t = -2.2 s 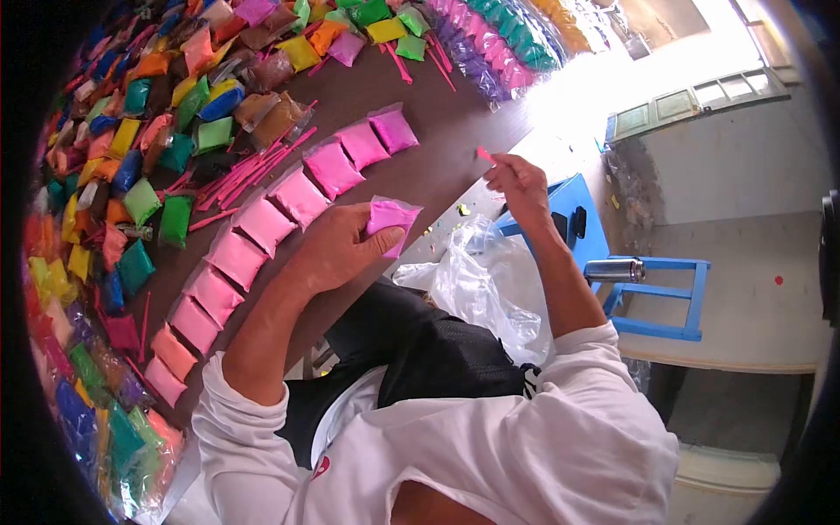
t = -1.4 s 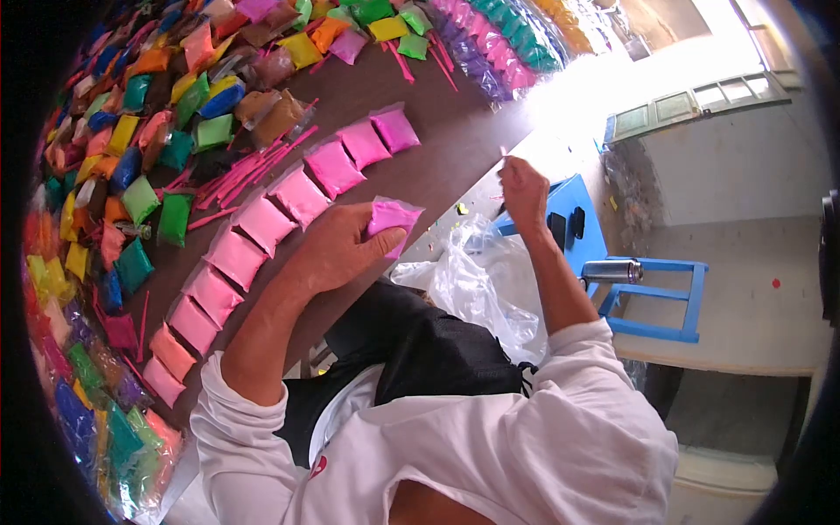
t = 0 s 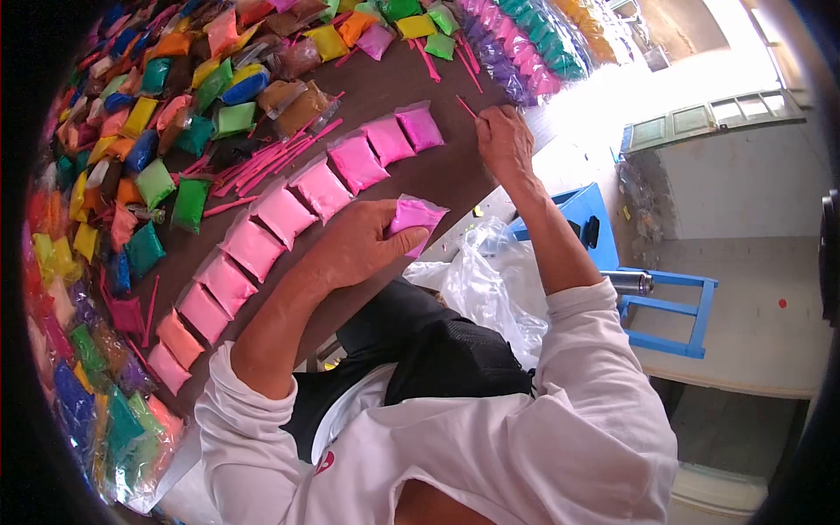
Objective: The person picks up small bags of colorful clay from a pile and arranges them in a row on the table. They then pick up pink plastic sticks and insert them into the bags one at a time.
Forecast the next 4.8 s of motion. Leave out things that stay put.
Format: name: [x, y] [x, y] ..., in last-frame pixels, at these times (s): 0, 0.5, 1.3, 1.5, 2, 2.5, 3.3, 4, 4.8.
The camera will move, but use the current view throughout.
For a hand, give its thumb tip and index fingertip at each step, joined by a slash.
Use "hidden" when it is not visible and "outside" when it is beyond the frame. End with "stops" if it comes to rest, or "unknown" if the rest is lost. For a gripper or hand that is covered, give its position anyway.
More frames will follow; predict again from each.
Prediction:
pink plastic stick: [474, 114] [483, 129] [510, 180] [493, 197] [508, 209] [509, 196] [488, 188] [486, 203] [482, 198]
right hand: [480, 122]/[485, 115] [491, 128]/[487, 132] [518, 185]/[513, 183] [505, 204]/[498, 206] [517, 223]/[511, 218] [515, 216]/[511, 203] [485, 184]/[473, 187] [461, 206]/[459, 197] [455, 200]/[452, 195]

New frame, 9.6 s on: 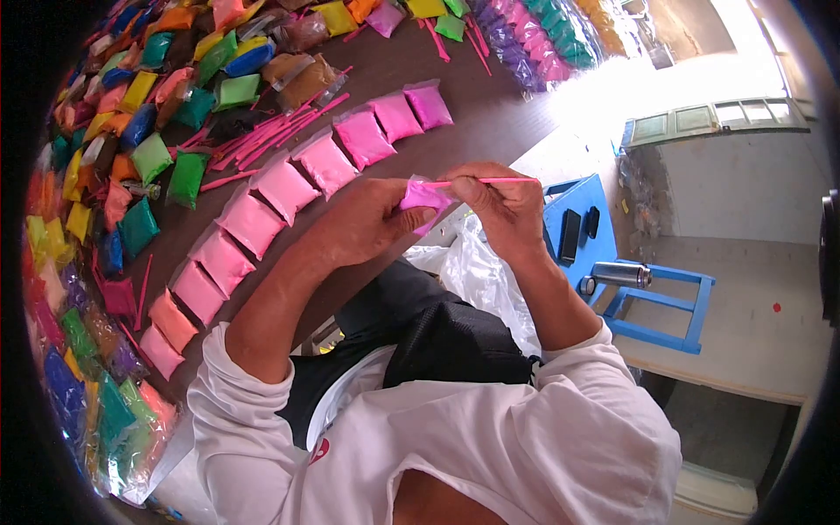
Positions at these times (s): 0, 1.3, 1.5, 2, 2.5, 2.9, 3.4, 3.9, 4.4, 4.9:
purple-pink clay bag: [424, 199] [426, 199] [427, 197] [426, 196] [425, 194] [429, 151] hidden hidden hidden hidden
pink plastic stick: [482, 181] [536, 130] [531, 128] [530, 108] [514, 113] stops
left hand: [432, 216]/[423, 207] [432, 212]/[418, 210] [432, 211]/[420, 210] [430, 206]/[423, 208] [432, 206]/[425, 199] [430, 199]/[420, 201] [427, 208]/[412, 217] [425, 207]/[416, 213] [424, 211]/[416, 216] [424, 217]/[412, 221]
right hand: [453, 183]/[450, 178] [525, 123]/[522, 123] [523, 121]/[515, 121] [527, 123]/[530, 104] [455, 196]/[443, 187] [429, 122]/[431, 129] outside outside outside outside

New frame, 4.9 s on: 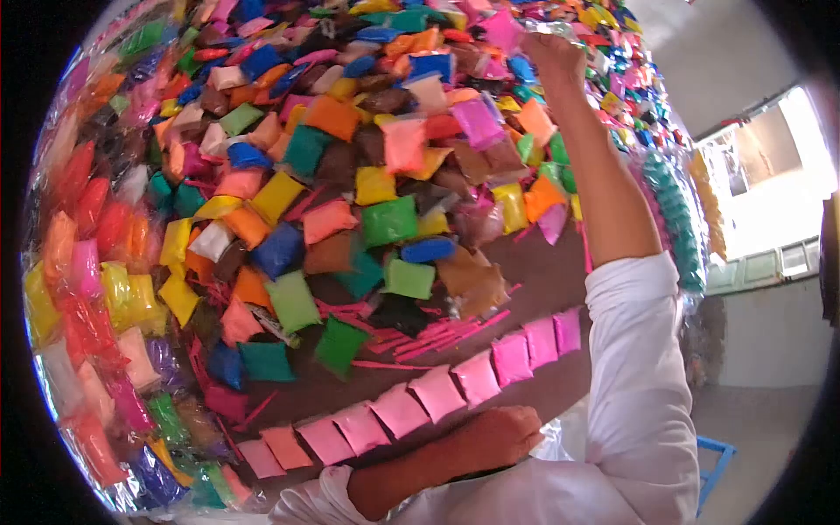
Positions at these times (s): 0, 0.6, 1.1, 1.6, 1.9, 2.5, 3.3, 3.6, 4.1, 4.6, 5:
bright pink clay bag: [500, 31] [556, 405] [545, 405] [551, 403] [552, 398] [589, 313] [591, 320] stops
magenta clay bag: [478, 122] [478, 122] [478, 122] [478, 122] [478, 122] [478, 122] [478, 122] [478, 122] [478, 122] [517, 177] [569, 403]
left hand: [540, 438]/[528, 434] [551, 427]/[530, 430] [555, 429]/[532, 434] [554, 430]/[539, 430] [553, 433]/[538, 431] [547, 438]/[530, 431] [542, 439]/[530, 430] [538, 437]/[524, 432] [543, 435]/[530, 428] [541, 437]/[526, 434] [548, 415]/[536, 429]
right hand: [521, 41]/[524, 42] [578, 412]/[581, 408] [560, 426]/[552, 410] [574, 428]/[559, 416] [566, 424]/[558, 406] [593, 322]/[606, 292] [604, 312]/[607, 312] [557, 245]/[558, 238] [510, 93]/[509, 95] [526, 192]/[533, 183] [581, 408]/[571, 386]

